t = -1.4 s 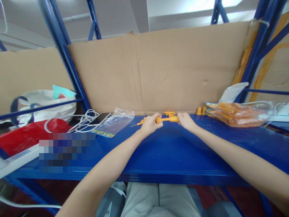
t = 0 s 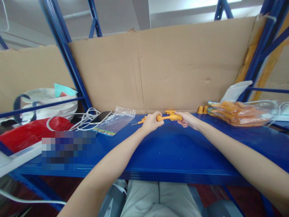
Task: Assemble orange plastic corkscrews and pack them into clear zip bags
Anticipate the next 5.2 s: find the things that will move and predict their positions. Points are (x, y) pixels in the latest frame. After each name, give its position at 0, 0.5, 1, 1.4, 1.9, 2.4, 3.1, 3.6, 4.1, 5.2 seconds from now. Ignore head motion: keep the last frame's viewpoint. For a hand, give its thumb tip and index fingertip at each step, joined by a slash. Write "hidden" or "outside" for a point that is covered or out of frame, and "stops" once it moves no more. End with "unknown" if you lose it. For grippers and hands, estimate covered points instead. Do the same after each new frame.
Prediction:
orange T-handle corkscrew: (164, 118) (165, 110) (167, 111) stops
orange corkscrew sleeve: (176, 118) (176, 111) (173, 112) (170, 115) (168, 118) stops
orange T-handle corkscrew: (140, 122) (140, 122) (140, 122) (135, 124) (148, 116) (154, 122) (155, 124) (152, 123) stops
left hand: (161, 121)/(161, 117) (160, 117)/(158, 107) (147, 124)/(153, 123) (144, 123)/(148, 120) (148, 111)/(147, 111) (150, 121)/(151, 122) (151, 124)/(156, 122) (149, 123)/(152, 124) stops
right hand: (174, 112)/(174, 120) (177, 109)/(175, 112) (171, 114)/(170, 111) (168, 116)/(167, 114) (168, 118)/(165, 113) (171, 117)/(168, 116) (170, 118)/(168, 115) unknown

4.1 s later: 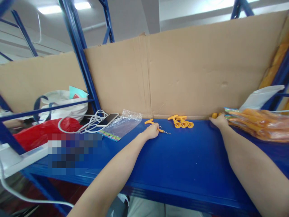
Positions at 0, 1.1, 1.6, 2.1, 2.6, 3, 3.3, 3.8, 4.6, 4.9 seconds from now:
orange T-handle corkscrew: (160, 130) (161, 130) (165, 129) (164, 125) (164, 125) (164, 125) stops
orange corkscrew sleeve: (221, 115) (214, 118) (215, 121) (200, 117) (186, 123) (186, 123) (185, 123) (179, 123) stops
left hand: (155, 129)/(159, 130) (157, 128)/(157, 128) (162, 129)/(160, 128) (162, 128)/(162, 124) (161, 127)/(161, 123) stops
right hand: (208, 117)/(219, 113) (207, 121)/(213, 119) (211, 126)/(216, 124) (201, 120)/(199, 115) (186, 126)/(181, 123) (186, 126)/(182, 122) (185, 125)/(180, 121) (178, 126)/(175, 120) (179, 121)/(177, 122) (179, 117)/(178, 126)

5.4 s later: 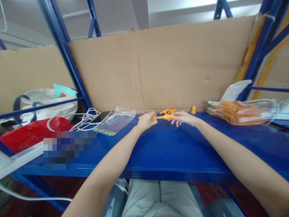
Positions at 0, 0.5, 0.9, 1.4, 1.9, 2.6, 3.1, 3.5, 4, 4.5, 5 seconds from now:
orange T-handle corkscrew: (144, 117) (144, 117) (144, 117) (144, 117) (144, 117) (144, 117) (151, 121) (151, 121) (152, 124) (154, 125) (154, 126)
left hand: (155, 120)/(155, 117) (155, 120)/(156, 117) (156, 121)/(157, 117) (155, 120)/(156, 117) (156, 117)/(155, 110) unknown
right hand: (168, 116)/(170, 120) (169, 117)/(169, 117) (170, 110)/(173, 123) (168, 116)/(169, 119) (170, 113)/(171, 113) (164, 117)/(163, 115) (166, 117)/(163, 115) (166, 117)/(164, 117) (165, 118)/(164, 117) (163, 115)/(165, 113) (192, 107)/(194, 104)

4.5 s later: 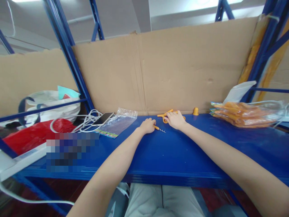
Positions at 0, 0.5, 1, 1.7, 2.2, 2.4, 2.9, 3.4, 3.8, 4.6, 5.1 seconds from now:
orange T-handle corkscrew: (156, 127) (156, 128) (157, 128) (157, 127) (157, 128) (157, 128) (156, 127) (156, 125) (157, 120) stops
orange corkscrew sleeve: (196, 112) (195, 112) (196, 111) (195, 111) (197, 112) (197, 113) (198, 114) (198, 111) (179, 111) (175, 117) (176, 116)
left hand: (153, 125)/(155, 125) (153, 126)/(155, 125) (153, 126)/(155, 125) (153, 126)/(156, 125) (153, 125)/(156, 125) (153, 125)/(156, 125) (153, 125)/(155, 125) (152, 125)/(155, 123) (154, 122)/(154, 119) stops
right hand: (165, 117)/(167, 115) (195, 109)/(197, 105) (193, 114)/(196, 107) (196, 109)/(197, 108) (194, 115)/(197, 113) (193, 116)/(196, 115) (194, 118)/(198, 116) (196, 113)/(195, 110) (179, 115)/(177, 111) (175, 120)/(173, 119) (176, 119)/(175, 117)

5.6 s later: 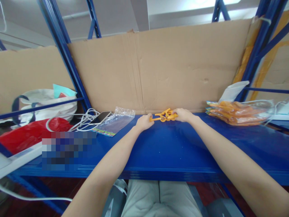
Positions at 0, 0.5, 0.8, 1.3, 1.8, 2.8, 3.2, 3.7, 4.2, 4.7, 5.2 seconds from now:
orange corkscrew sleeve: (173, 116) (168, 117) (166, 116) (165, 115) (165, 117) stops
right hand: (173, 119)/(171, 117) (169, 120)/(166, 118) (167, 118)/(166, 116) (165, 112)/(167, 117) (166, 109)/(169, 120) (164, 117)/(165, 119) (165, 114)/(167, 121) (165, 116)/(165, 118) stops

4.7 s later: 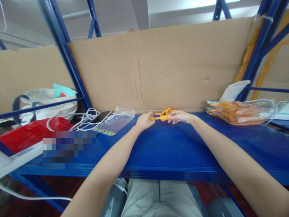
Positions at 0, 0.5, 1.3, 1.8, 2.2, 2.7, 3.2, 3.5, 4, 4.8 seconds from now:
orange T-handle corkscrew: hidden hidden (167, 113) (166, 113) (165, 113) (165, 113) (173, 112) (179, 112) hidden hidden
orange corkscrew sleeve: hidden hidden (169, 118) (167, 118) (166, 118) (165, 117) (174, 117) hidden hidden hidden
orange T-handle corkscrew: (160, 114) (160, 114) (160, 114) (160, 114) (159, 114) (160, 114) (168, 113) (173, 114) stops
orange corkscrew sleeve: (163, 119) (163, 119) (163, 119) (162, 118) (161, 118) (161, 118) (167, 118) (170, 118) (176, 119) (176, 119)
orange T-handle corkscrew: (155, 118) (156, 118) (171, 109) (172, 109) (171, 109) (173, 110) (181, 110) (186, 110) stops
orange corkscrew sleeve: (165, 118) (165, 117) (177, 113) (176, 114) (175, 114) hidden hidden hidden hidden hidden
assembled orange corkscrew: hidden hidden (173, 116) (172, 116) (171, 116) (169, 116) (178, 115) (183, 116) hidden hidden
assembled orange corkscrew: hidden hidden (178, 117) (176, 116) hidden hidden hidden hidden (195, 116) (195, 116)
clear zip bag: (115, 122) (115, 122) (115, 122) (115, 122) (115, 122) (115, 122) (115, 122) (115, 122) (116, 121) (137, 117)
left hand: (153, 120)/(153, 116) (153, 119)/(153, 116) (154, 119)/(154, 115) (154, 120)/(155, 120) (158, 123)/(159, 119) (164, 122)/(162, 115) (173, 120)/(172, 117) (180, 121)/(178, 115) (145, 115)/(141, 107) (150, 122)/(147, 127)
right hand: (166, 117)/(165, 119) (166, 116)/(166, 118) (177, 113)/(174, 109) (175, 118)/(173, 111) (175, 119)/(172, 112) (174, 117)/(172, 116) (181, 118)/(182, 116) (184, 117)/(186, 114) (179, 119)/(172, 117) (176, 121)/(175, 119)

